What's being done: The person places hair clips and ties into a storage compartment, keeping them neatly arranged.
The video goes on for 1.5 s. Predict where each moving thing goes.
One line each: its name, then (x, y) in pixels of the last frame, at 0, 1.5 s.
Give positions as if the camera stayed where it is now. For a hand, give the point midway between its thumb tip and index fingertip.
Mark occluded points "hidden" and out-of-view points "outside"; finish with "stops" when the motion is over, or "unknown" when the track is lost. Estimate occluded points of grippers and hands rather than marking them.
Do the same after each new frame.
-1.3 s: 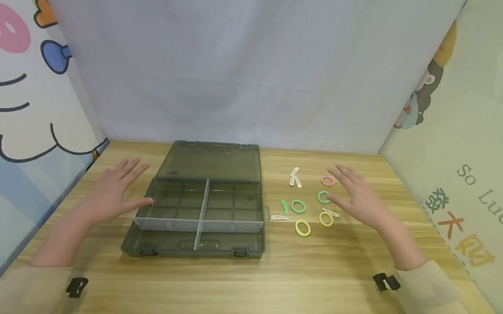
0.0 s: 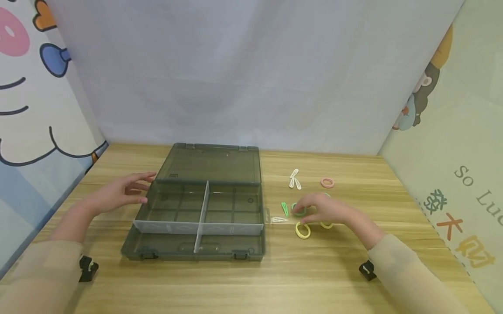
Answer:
yellow hair tie: (303, 230) (291, 215)
right hand: (291, 215) (284, 206)

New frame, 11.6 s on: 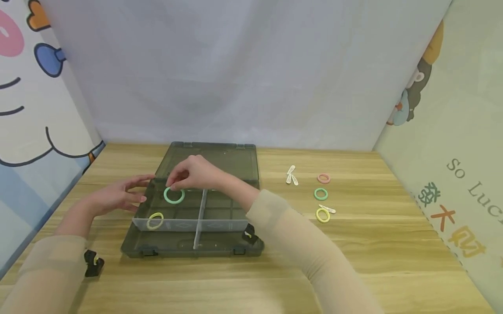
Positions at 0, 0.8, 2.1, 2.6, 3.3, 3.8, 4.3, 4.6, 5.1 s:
green hair tie: (174, 194) (173, 208) (174, 221) stops
right hand: (172, 186) (170, 201) (171, 205) (190, 194) (235, 173) (279, 167) (304, 183) (311, 195) (314, 209)

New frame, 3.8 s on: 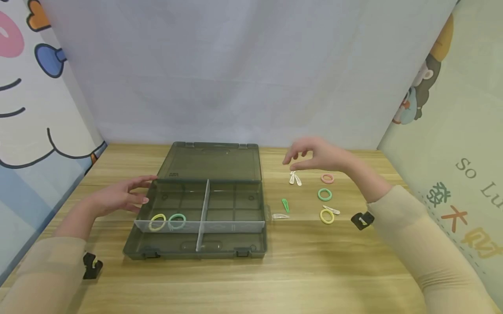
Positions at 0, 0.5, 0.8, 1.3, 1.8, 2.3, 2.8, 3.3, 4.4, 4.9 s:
yellow hair tie: (327, 216) (327, 216) (327, 216) (327, 217) (329, 219) (326, 215) (316, 208) (300, 192) (241, 173) (207, 185)
right hand: (282, 167) (308, 184) (314, 196) (317, 210) (317, 211) (314, 209) (305, 201) (290, 187) (236, 168) (204, 178)

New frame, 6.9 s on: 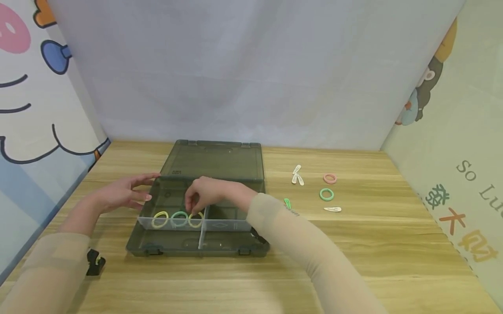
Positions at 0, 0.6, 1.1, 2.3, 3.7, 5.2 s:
green hair tie: (327, 194) (327, 194) (327, 194) (327, 194) (326, 194) (322, 182)
right hand: (192, 209) (203, 200) (227, 187) (303, 175) (317, 186) (313, 176)

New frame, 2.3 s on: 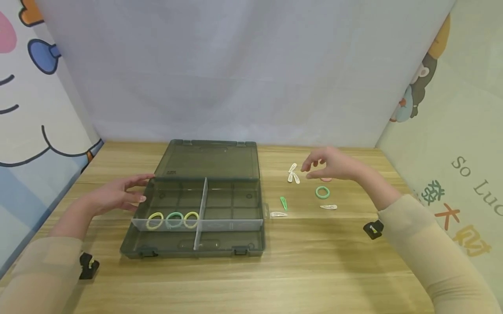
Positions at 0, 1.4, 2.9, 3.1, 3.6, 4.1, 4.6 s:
green hair tie: (322, 192) (322, 192) (318, 181) (313, 176) (298, 168) (272, 159) (237, 156)
right hand: (298, 174) (314, 185) (309, 175) (305, 171) (291, 162) (268, 153) (235, 149)

